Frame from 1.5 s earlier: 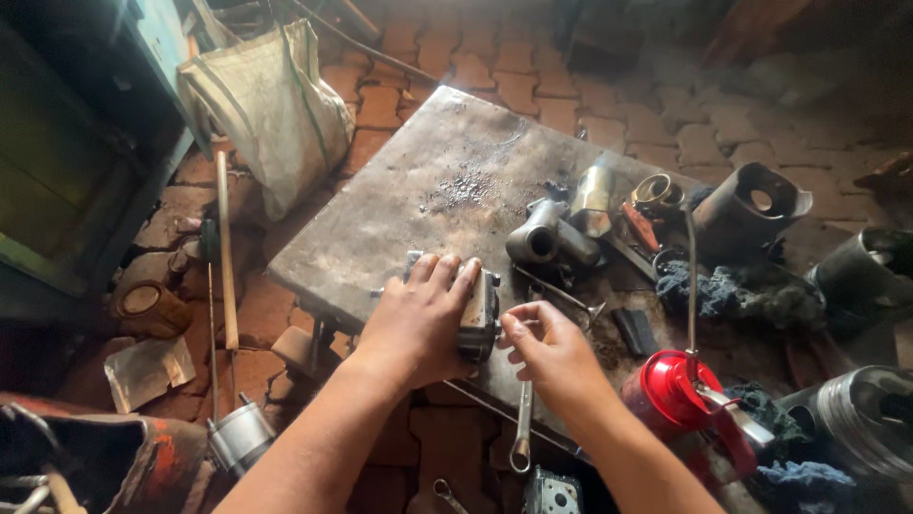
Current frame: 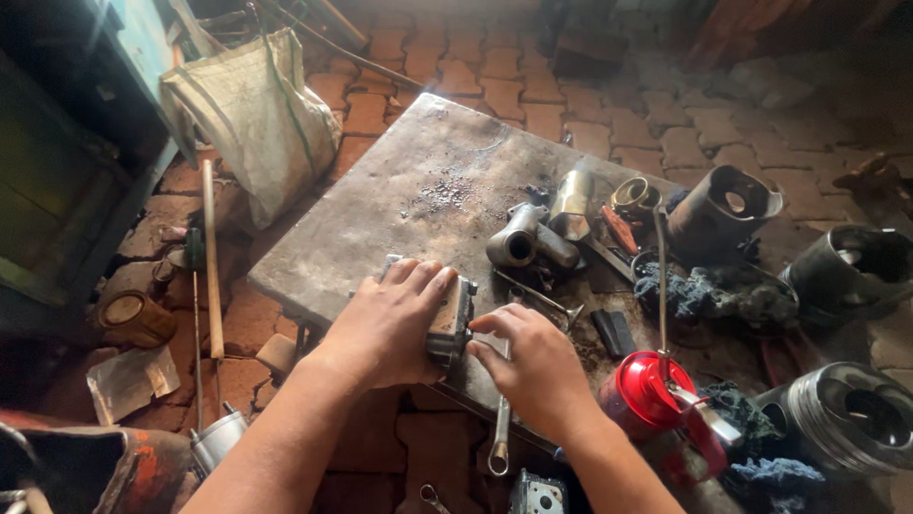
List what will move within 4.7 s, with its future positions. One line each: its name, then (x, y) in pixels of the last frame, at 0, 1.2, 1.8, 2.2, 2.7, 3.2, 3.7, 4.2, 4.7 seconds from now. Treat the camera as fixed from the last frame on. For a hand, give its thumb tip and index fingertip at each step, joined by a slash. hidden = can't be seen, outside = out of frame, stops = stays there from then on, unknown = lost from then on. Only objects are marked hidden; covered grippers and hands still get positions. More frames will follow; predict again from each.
right hand: (469, 346)/(473, 328) (477, 344)/(477, 330) (479, 353)/(485, 342) (474, 355)/(478, 340) (469, 354)/(477, 340) (475, 353)/(482, 335) (465, 342)/(474, 354) (465, 352)/(473, 341) (467, 344)/(473, 334)

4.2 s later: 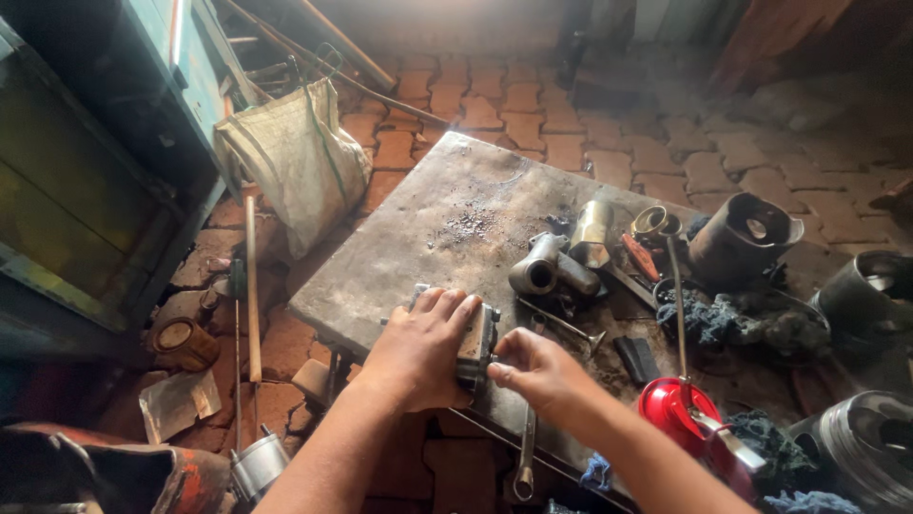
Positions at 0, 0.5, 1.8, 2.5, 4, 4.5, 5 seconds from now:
right hand: (488, 369)/(496, 359) (490, 362)/(496, 352) (497, 348)/(495, 356) (490, 370)/(490, 364) (492, 355)/(492, 355) (495, 353)/(499, 352) (527, 351)/(526, 352)

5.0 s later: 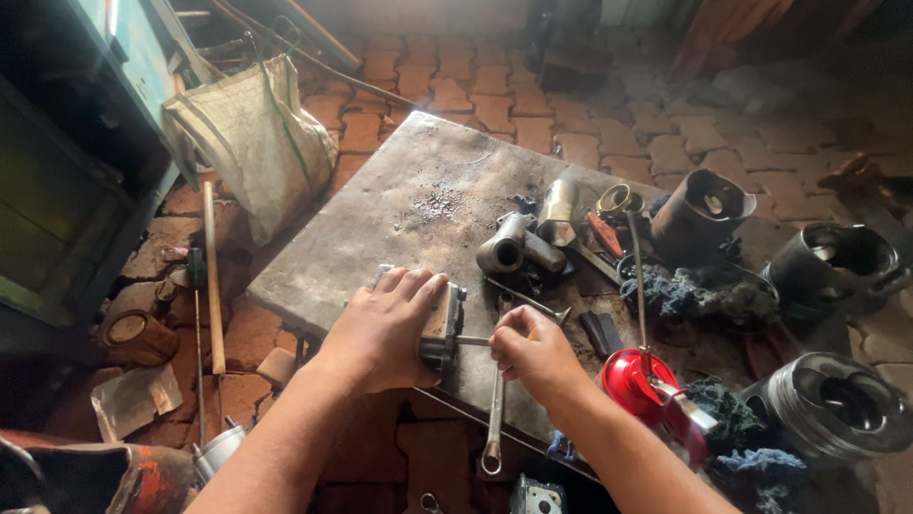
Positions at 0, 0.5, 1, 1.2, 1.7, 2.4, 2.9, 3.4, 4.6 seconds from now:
long silver ring spanner: (498, 388) (498, 388) (498, 388) (498, 388) (498, 388) (498, 388) (498, 388) (498, 388) (555, 261)
long dark steel bolt: (474, 340) (479, 347) (520, 363) (514, 334) stops
right hand: (495, 333)/(494, 334) (524, 341)/(515, 339) (562, 349)/(553, 324) (500, 320)/(506, 307) (468, 289)/(465, 289) (465, 281)/(468, 286) (461, 280)/(470, 284) (499, 305)/(500, 295) (579, 236)/(565, 249)

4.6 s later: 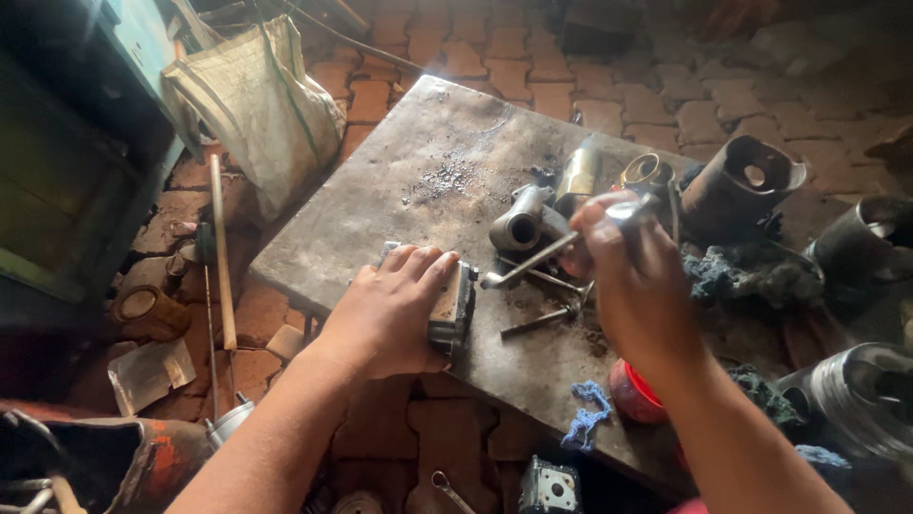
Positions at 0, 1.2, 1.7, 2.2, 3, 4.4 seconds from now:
long silver ring spanner: (568, 241) (522, 235) (485, 373) (517, 382) (544, 382) (544, 382)
right hand: (596, 213)/(580, 227) (518, 224)/(513, 214) (498, 365)/(496, 352) (529, 373)/(531, 349) (485, 254)/(480, 263) (476, 266)/(477, 267)

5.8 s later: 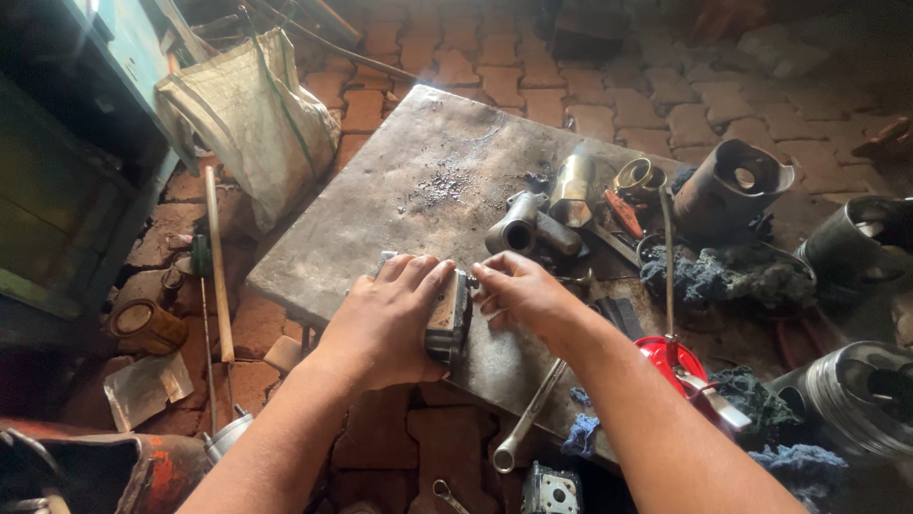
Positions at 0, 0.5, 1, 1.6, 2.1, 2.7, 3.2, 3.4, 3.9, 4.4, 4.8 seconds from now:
long dark steel bolt: (474, 281) (472, 279) (475, 281) (478, 280) (497, 286) (499, 313) (559, 325) stops
left hand: (435, 378)/(447, 256) (436, 377)/(447, 255) (435, 379)/(447, 254) (433, 376)/(446, 255) (431, 376)/(445, 254) (431, 379)/(446, 252) (393, 338)/(337, 255) (390, 376)/(351, 273) (411, 357)/(386, 287) (392, 353)/(373, 332) (409, 358)/(379, 347)
right hand: (478, 273)/(478, 278) (475, 283)/(475, 275) (487, 275)/(486, 276) (489, 282)/(485, 278) (547, 296)/(529, 285) (507, 321)/(519, 288) (441, 393)/(425, 276) (440, 385)/(424, 275) (439, 384)/(425, 283) (437, 375)/(432, 267) (441, 388)/(430, 271)

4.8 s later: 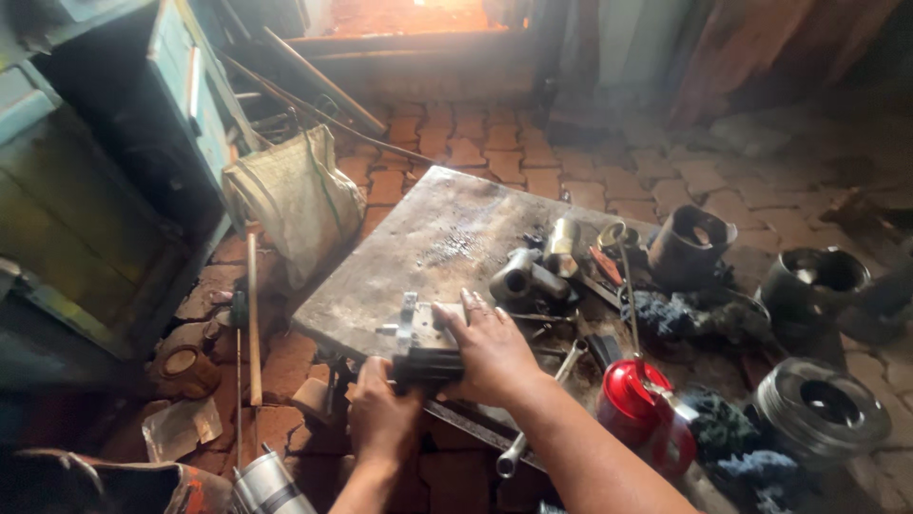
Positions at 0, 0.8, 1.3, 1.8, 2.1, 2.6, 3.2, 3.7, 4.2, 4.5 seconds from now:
metal gear pump: (432, 341) (433, 348) (430, 328) (426, 326) (431, 313) (436, 311) (428, 322) (428, 345) stops
long silver ring spanner: (551, 394) (551, 394) (551, 394) (551, 394) (551, 394) (551, 394) (551, 394) (551, 394) (551, 394) (531, 401)
left hand: (417, 378)/(392, 368) (424, 390)/(393, 342) (408, 332)/(394, 320) (405, 346)/(397, 326) (418, 320)/(407, 303) (422, 292)/(405, 293) (417, 304)/(388, 331) (405, 308)/(393, 324) (412, 306)/(405, 317) (423, 315)/(396, 305)
right hand: (444, 402)/(435, 302) (444, 398)/(442, 314) (436, 383)/(442, 289) (426, 375)/(435, 296) (429, 363)/(446, 287) (413, 363)/(433, 263) (420, 376)/(419, 273) (433, 318)/(451, 282) (518, 472)/(495, 427) (512, 448)/(499, 434)

